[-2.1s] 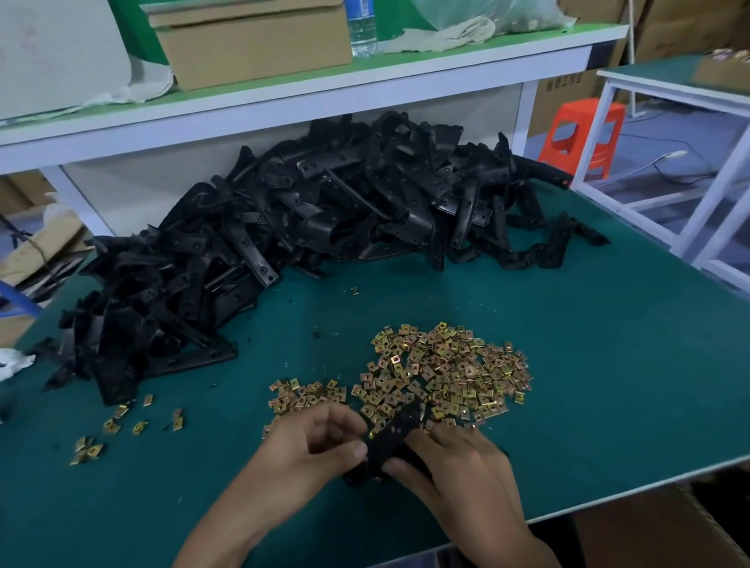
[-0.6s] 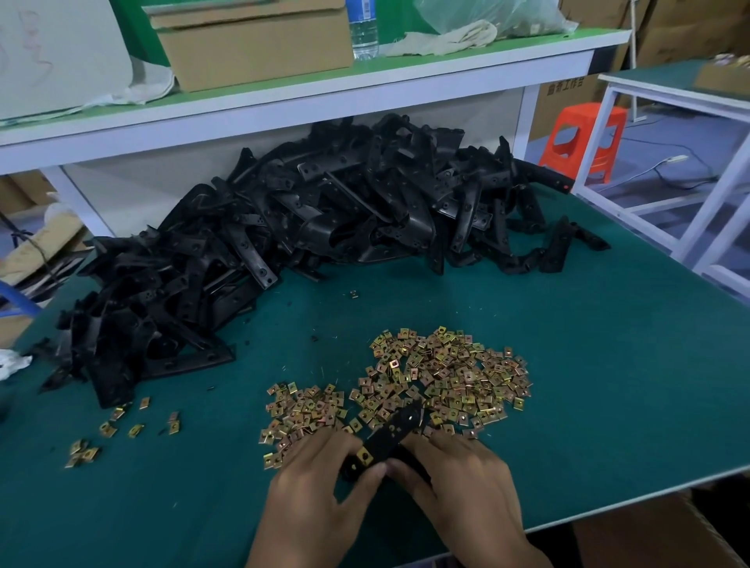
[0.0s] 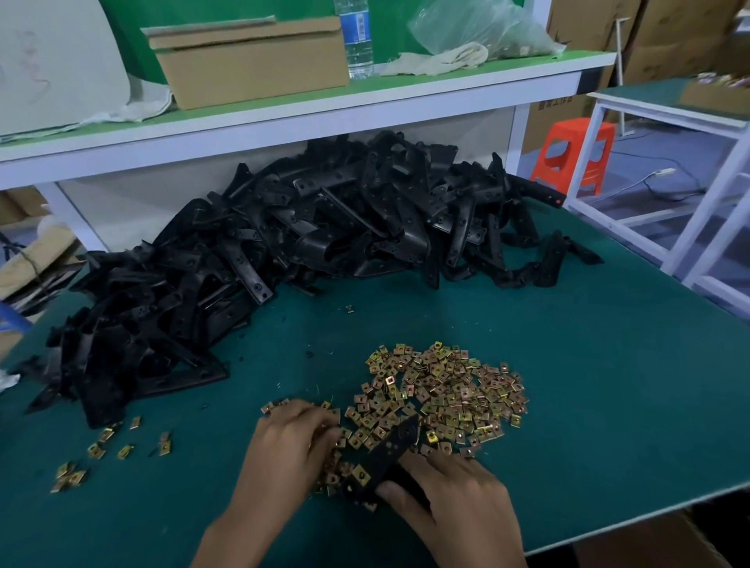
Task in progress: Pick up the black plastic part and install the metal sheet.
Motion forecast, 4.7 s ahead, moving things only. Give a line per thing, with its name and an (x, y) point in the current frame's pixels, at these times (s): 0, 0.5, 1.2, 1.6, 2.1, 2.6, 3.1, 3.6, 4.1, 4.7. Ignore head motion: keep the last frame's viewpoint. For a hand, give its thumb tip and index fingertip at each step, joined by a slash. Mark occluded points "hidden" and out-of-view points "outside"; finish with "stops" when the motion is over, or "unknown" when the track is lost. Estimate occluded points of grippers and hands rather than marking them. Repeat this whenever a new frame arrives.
brass metal clip: (361, 474) (361, 475) (361, 474) (361, 485) (358, 483) (359, 489) (359, 481) (359, 480) (359, 488) (360, 474)
brass metal clip: hidden (333, 401) (378, 423) (388, 435) (385, 433) (391, 440) (379, 426) (382, 428) (385, 438) (388, 444)
left hand: (339, 435)/(338, 426) (331, 402)/(335, 402) (374, 422)/(384, 412) (388, 432)/(399, 444) (390, 430)/(395, 446) (390, 437)/(397, 452) (373, 416)/(393, 442) (376, 418)/(396, 440) (389, 429)/(394, 457) (405, 467)/(386, 452)
right hand: (383, 482)/(391, 465) (384, 480)/(396, 468) (385, 481)/(397, 471) (383, 485)/(398, 479) (384, 486)/(391, 475) (384, 485)/(397, 481) (384, 484)/(394, 474) (384, 481)/(394, 473) (384, 485)/(395, 482) (390, 481)/(400, 472)

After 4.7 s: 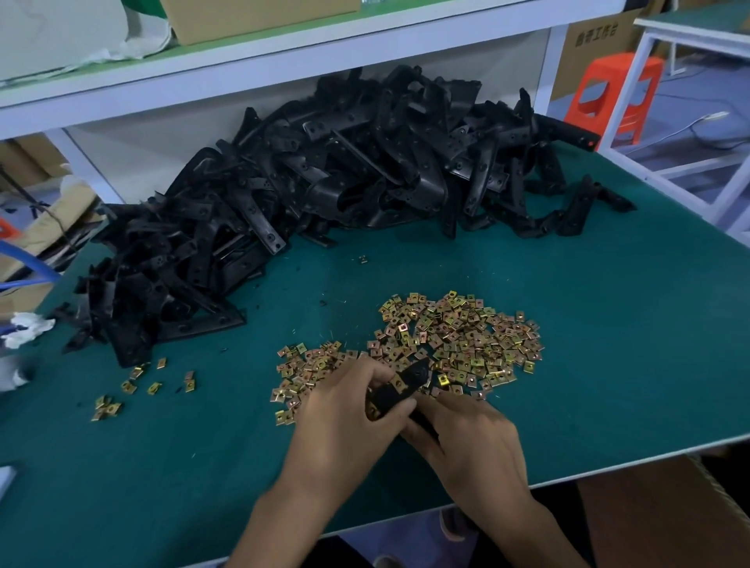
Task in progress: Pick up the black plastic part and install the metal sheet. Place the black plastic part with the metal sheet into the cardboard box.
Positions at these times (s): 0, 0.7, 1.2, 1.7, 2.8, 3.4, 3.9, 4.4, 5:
black plastic bracket: (401, 390) (571, 427) outside hidden hidden hidden hidden hidden hidden
black plastic bracket: hidden hidden hidden hidden (259, 191) (196, 211) (483, 305) (504, 356) (466, 379)
black plastic bracket: hidden hidden hidden hidden hidden (339, 451) (339, 451) (351, 456) (277, 265)
brass metal clip: (371, 411) (538, 380) outside hidden hidden hidden hidden hidden hidden
brass metal clip: (398, 383) (588, 390) outside hidden hidden hidden hidden hidden hidden
left hand: (415, 404)/(397, 390) (566, 412)/(562, 374) outside (450, 404)/(464, 399) (285, 218)/(269, 236) (235, 256)/(226, 278) (440, 402)/(418, 367) (388, 566)/(390, 481) (269, 284)/(272, 267)
right hand: (400, 418)/(410, 410) (541, 480)/(575, 411) outside (583, 463)/(583, 438) unknown

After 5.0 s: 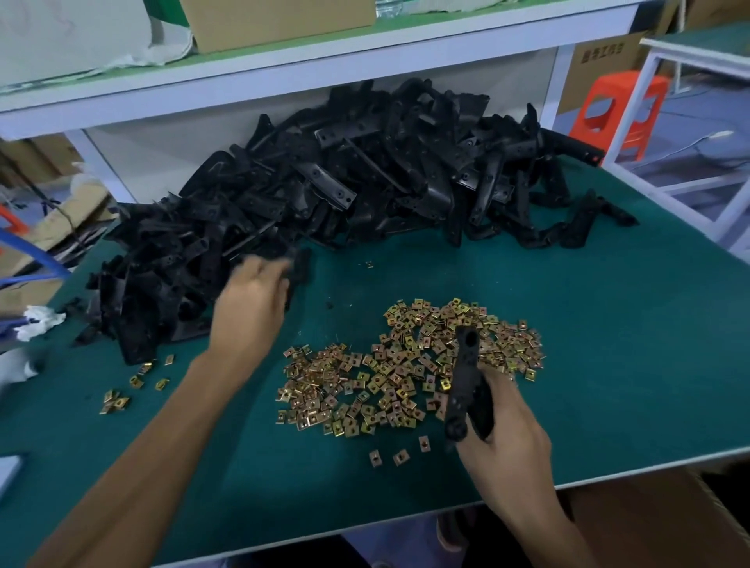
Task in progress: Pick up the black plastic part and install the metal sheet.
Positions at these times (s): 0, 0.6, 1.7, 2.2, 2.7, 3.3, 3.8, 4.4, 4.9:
black plastic bracket: (469, 384) (469, 355) (450, 358) (447, 357) stops
brass metal clip: (375, 458) (386, 461) (411, 367) (434, 368) (437, 374) (435, 374) (430, 376) stops
brass metal clip: (401, 457) (401, 457) (401, 457) (401, 457) (401, 457) (404, 456) (385, 386) (410, 332) (416, 332)
left hand: (279, 285)/(282, 269) (391, 460)/(385, 455) (383, 365)/(392, 362) (404, 367)/(406, 364) (412, 374)/(412, 372) (407, 451)/(403, 452) (373, 394)/(391, 386) (400, 336)/(415, 328) (412, 337)/(418, 320)
right hand: (449, 401)/(462, 372) (464, 387)/(489, 347) (451, 392)/(473, 352) (448, 394)/(466, 350) (444, 394)/(467, 349) (449, 393)/(473, 349) (452, 393)/(470, 350) (447, 395)/(466, 350) (445, 397)/(465, 350)

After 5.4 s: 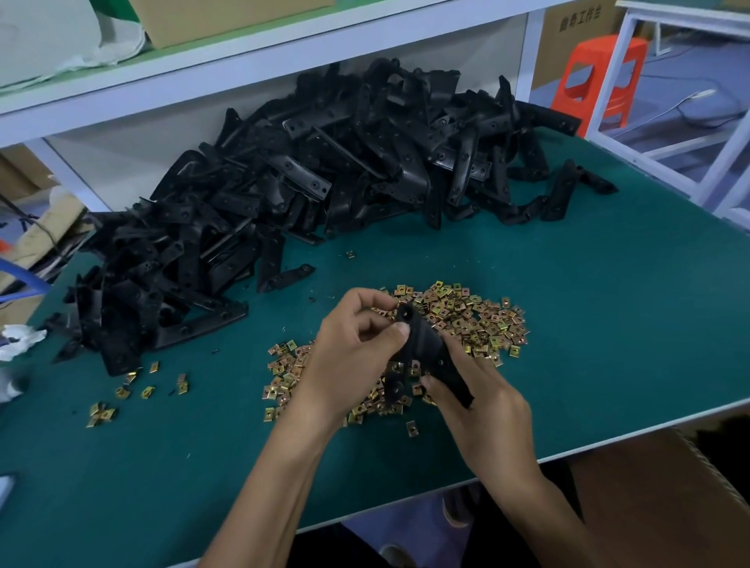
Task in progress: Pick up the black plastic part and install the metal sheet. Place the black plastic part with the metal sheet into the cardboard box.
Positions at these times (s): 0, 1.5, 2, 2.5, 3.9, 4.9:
black plastic bracket: (274, 268) (274, 268) (274, 268) (281, 257) (447, 330) (409, 343)
brass metal clip: hidden hidden hidden hidden (397, 397) (362, 347)
left hand: (404, 325)/(397, 309) (540, 437)/(553, 419) (290, 298)/(281, 280) (243, 289)/(260, 271) (390, 393)/(398, 401) (355, 346)/(364, 337)
right hand: (426, 378)/(445, 331) (737, 512)/(736, 494) (434, 397)/(432, 388) (436, 393)/(435, 379) (459, 375)/(462, 350) (425, 389)/(439, 366)

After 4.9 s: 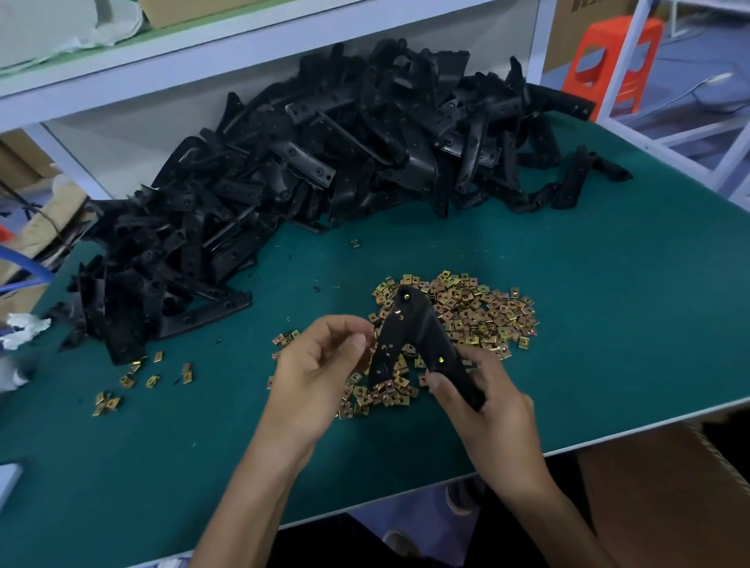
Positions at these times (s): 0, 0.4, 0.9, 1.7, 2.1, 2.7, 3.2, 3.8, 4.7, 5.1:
black plastic bracket: (416, 334) (413, 334) (415, 332) (455, 315) (445, 319) (418, 332) (411, 339) (444, 322) outside hidden
brass metal clip: (369, 337) (376, 343) (385, 344) (426, 313) (415, 320) (383, 351) (380, 361) (408, 327) hidden hidden
brass metal clip: hidden hidden hidden hidden (374, 307) (385, 301) (390, 321) (430, 294) hidden hidden
left hand: (361, 336)/(370, 328) (374, 347)/(371, 333) (391, 343)/(385, 323) (400, 337)/(386, 338) (372, 312)/(377, 300) (377, 304)/(388, 290) (391, 319)/(394, 291) (426, 354)/(406, 327) (661, 537)/(700, 487) (480, 395)/(494, 379)
right hand: (433, 381)/(447, 357) (430, 382)/(445, 356) (429, 380)/(442, 359) (460, 358)/(473, 341) (455, 364)/(466, 343) (432, 381)/(449, 358) (430, 387)/(444, 355) (458, 368)/(467, 347) outside (586, 435)/(582, 420)

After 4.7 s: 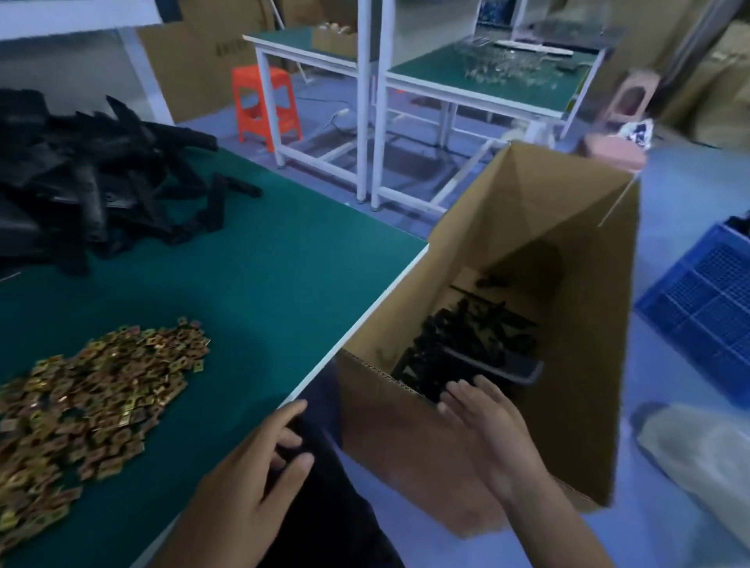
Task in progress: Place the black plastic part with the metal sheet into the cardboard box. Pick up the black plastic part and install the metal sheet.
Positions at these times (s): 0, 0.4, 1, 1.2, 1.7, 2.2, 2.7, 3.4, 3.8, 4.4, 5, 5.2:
black plastic bracket: outside outside outside outside hidden hidden hidden (123, 402) (116, 416) (34, 439) (13, 456) (19, 453)
left hand: (310, 458)/(311, 406) (115, 452)/(130, 426) unknown
right hand: (458, 385)/(468, 375) (256, 416)/(238, 408) unknown

